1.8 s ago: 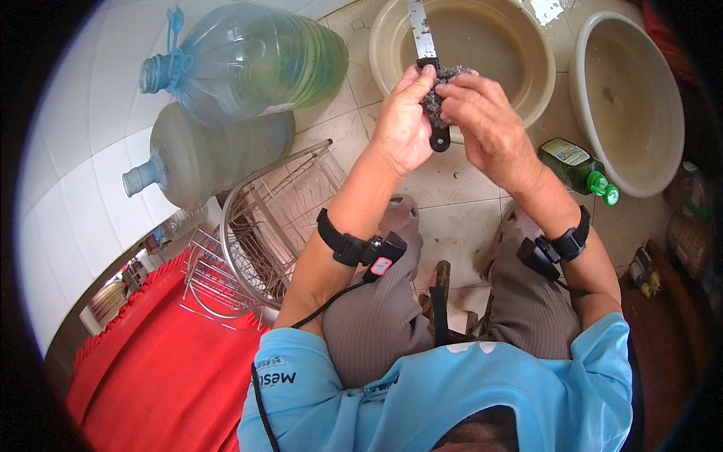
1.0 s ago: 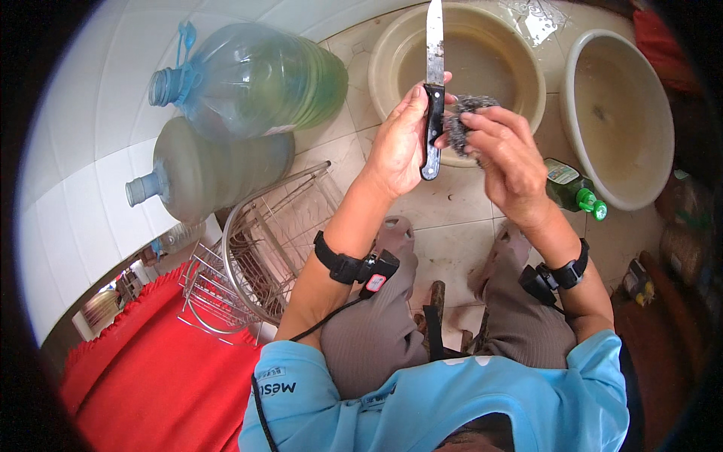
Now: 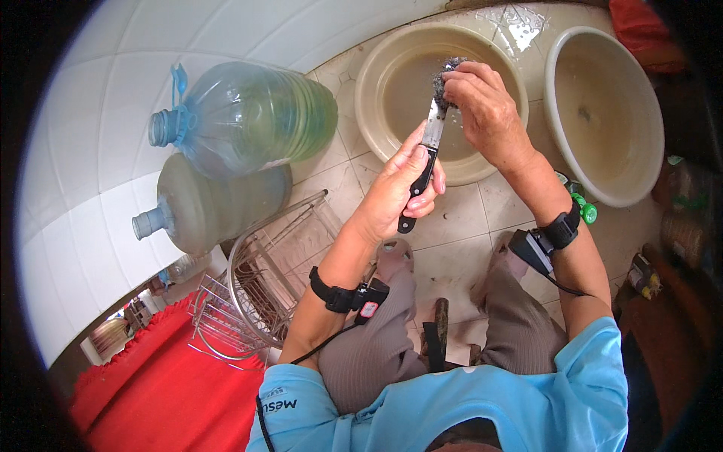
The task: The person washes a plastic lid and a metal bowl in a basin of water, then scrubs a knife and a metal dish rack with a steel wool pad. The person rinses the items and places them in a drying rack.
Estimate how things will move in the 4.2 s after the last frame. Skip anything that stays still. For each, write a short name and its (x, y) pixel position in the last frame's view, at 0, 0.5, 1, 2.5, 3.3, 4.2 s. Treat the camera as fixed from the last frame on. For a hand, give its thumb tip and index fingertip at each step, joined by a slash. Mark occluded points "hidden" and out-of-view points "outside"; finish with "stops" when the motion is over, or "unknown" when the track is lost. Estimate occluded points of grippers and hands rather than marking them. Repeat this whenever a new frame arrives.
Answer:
black-handled knife: (429, 147) (419, 141) (429, 138) (420, 156) (421, 157) (414, 151)
steel wool pad: (452, 84) (443, 98) (460, 92) (451, 88) (456, 85) (436, 128)
left hand: (417, 143)/(429, 118) (409, 140)/(418, 112) (422, 138)/(432, 116) (424, 164)/(430, 131) (422, 163)/(434, 135) (424, 167)/(430, 123)
right hand: (445, 120)/(439, 103) (450, 134)/(440, 120) (466, 118)/(467, 104) (456, 126)/(441, 103) (461, 126)/(452, 104) (447, 159)/(430, 138)

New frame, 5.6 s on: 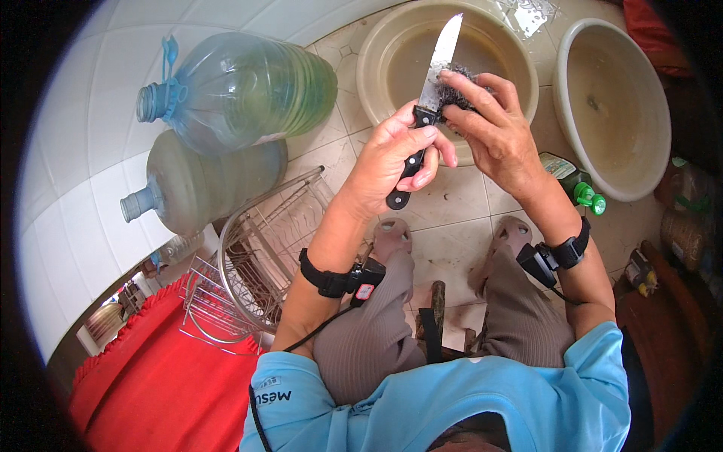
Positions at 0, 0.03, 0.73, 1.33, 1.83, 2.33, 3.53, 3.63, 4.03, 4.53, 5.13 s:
black-handled knife: (426, 111) (426, 111) (432, 121) (427, 122) (430, 127) (427, 125) (423, 130) (425, 135) (423, 131) (428, 131) (431, 133)
steel wool pad: (456, 89) (458, 89) (461, 80) (456, 88) (461, 78) (459, 80) (457, 69) (466, 61) stops
left hand: (427, 123)/(442, 106) (428, 123)/(444, 110) (438, 135)/(448, 101) (431, 131)/(448, 109) (436, 137)/(447, 101) (438, 148)/(433, 94) (431, 151)/(435, 102) (432, 151)/(437, 104) (431, 148)/(436, 103) (436, 148)/(438, 99) (438, 150)/(438, 100)
right hand: (464, 122)/(453, 107) (467, 120)/(457, 105) (473, 114)/(454, 94) (469, 132)/(449, 109) (476, 123)/(459, 100) (475, 114)/(456, 91) (471, 106)/(453, 83) (473, 102)/(457, 78) (478, 89)/(467, 69) (477, 91)/(462, 64) (478, 111)/(454, 77)

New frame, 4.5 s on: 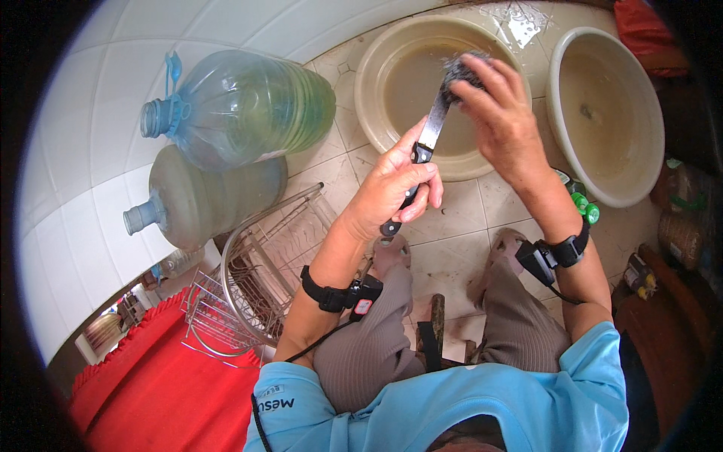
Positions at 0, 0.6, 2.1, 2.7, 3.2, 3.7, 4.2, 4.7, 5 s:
black-handled knife: (424, 149) (426, 151) (422, 174) (412, 175) stops
steel wool pad: (464, 77) (461, 79) (467, 84) (452, 99) (452, 99) (452, 103) (454, 103) (454, 103) (458, 94)
right hand: (470, 108)/(455, 83) (471, 128)/(447, 96) (477, 133)/(448, 107) (471, 139)/(443, 115) (472, 136)/(442, 114) (473, 137)/(444, 114) (472, 136)/(447, 114) (474, 140)/(449, 114) (475, 137)/(452, 109)

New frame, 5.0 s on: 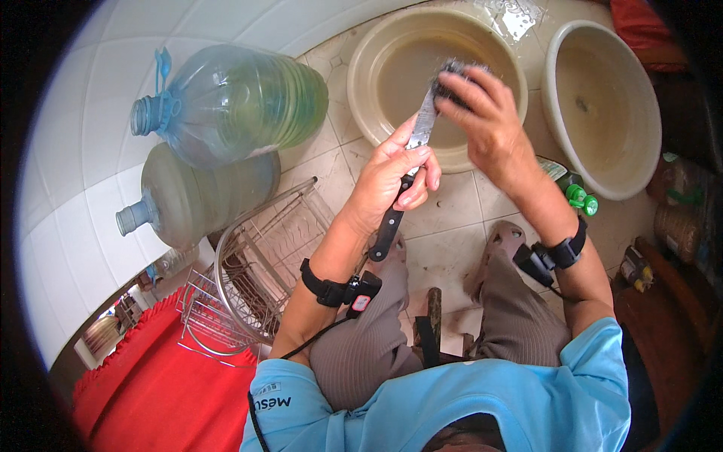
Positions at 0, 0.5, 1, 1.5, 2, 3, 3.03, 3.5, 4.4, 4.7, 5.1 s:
black-handled knife: (409, 168) (411, 169) (413, 172) (410, 170) (401, 175) (418, 195) (417, 195) (414, 201) (409, 200) (407, 200) (398, 184)
steel wool pad: (454, 85) (457, 79) (463, 73) (440, 108) (443, 99) (460, 87) (457, 88) (455, 88) (463, 88) (459, 91) (473, 99)
left hand: (421, 146)/(430, 111) (426, 149)/(433, 115) (426, 152)/(434, 115) (418, 153)/(427, 109) (409, 155)/(426, 113) (431, 140)/(427, 102) (431, 141)/(427, 103) (429, 142)/(425, 106) (428, 141)/(427, 109) (426, 141)/(427, 111) (411, 119)/(413, 102)
right hand: (471, 129)/(448, 100) (467, 119)/(447, 93) (471, 114)/(450, 91) (456, 153)/(433, 128) (460, 140)/(439, 118) (465, 132)/(444, 103) (464, 131)/(444, 101) (466, 127)/(443, 101) (470, 126)/(451, 101) (471, 126)/(450, 98) (479, 116)/(467, 97)

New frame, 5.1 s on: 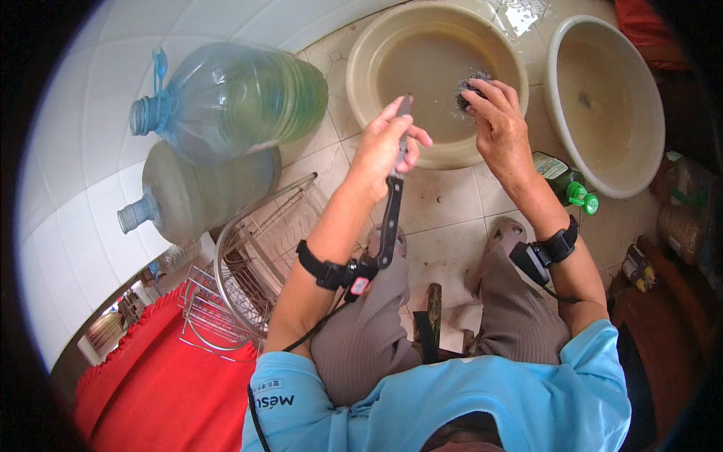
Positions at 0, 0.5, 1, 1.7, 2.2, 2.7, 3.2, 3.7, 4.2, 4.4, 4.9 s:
black-handled knife: (395, 181) (408, 91) (417, 104) (417, 107) (444, 146) (467, 193) (473, 194) (481, 195) stops
steel wool pad: (472, 95) (491, 108) (492, 117) (487, 135) (510, 133) (539, 241) (566, 239) (615, 260) (651, 273) (643, 260) (688, 254)
green dish soap bottle: (564, 181) (564, 181) (564, 181) (564, 181) (564, 181) (564, 181) (564, 181) (604, 214) (626, 244) (624, 230) (635, 276)
left hand: (409, 115)/(412, 97) (420, 79)/(392, 57) (430, 121)/(424, 100) (399, 134)/(399, 125) (420, 177)/(423, 170) (435, 211)/(438, 198) (518, 211)/(546, 178) (545, 234)/(578, 203) (542, 215)/(563, 194) (551, 177)/(558, 144) (189, 289)/(165, 301)
right hand: (478, 112)/(465, 92) (491, 123)/(485, 105) (492, 127)/(487, 110) (482, 141)/(484, 120) (503, 140)/(507, 117) (535, 242)/(526, 222) (567, 233)/(572, 181) (629, 251)/(622, 233) (642, 274)/(658, 256) (645, 259)/(658, 242) (707, 265)/(704, 238)

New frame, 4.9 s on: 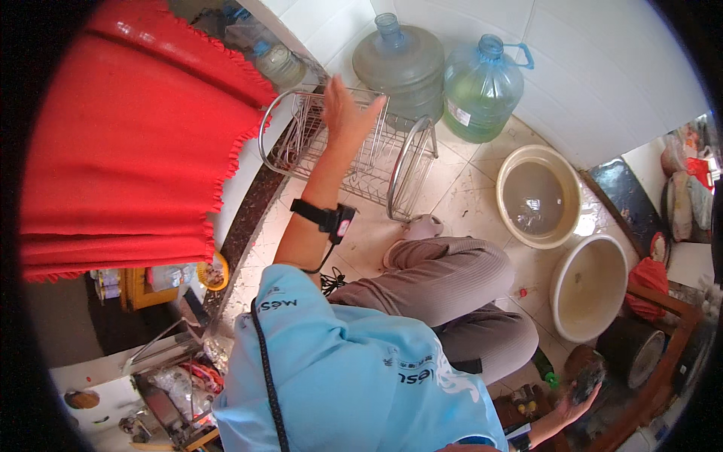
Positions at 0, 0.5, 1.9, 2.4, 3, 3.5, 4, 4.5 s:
steel wool pad: (585, 376) (607, 374) (597, 411) (601, 391) (604, 353) (596, 316) (552, 218) (552, 194)
metal wire basket: (337, 133) (342, 130) (382, 71) (391, 52) (462, 71) (469, 75) (484, 85) (513, 93)
left hand: (384, 99)/(351, 74) (345, 96)/(333, 96) outside outside (466, 3)/(461, 3) (470, 8)/(460, 10) (503, 24)/(491, 28) (529, 46)/(517, 46)
right hand: (598, 385)/(600, 376) (622, 382)/(631, 363) (608, 420)/(621, 404) (617, 393)/(632, 374) (621, 350)/(636, 330) (613, 308)/(627, 290) (566, 203)/(569, 181) (564, 176)/(569, 149)

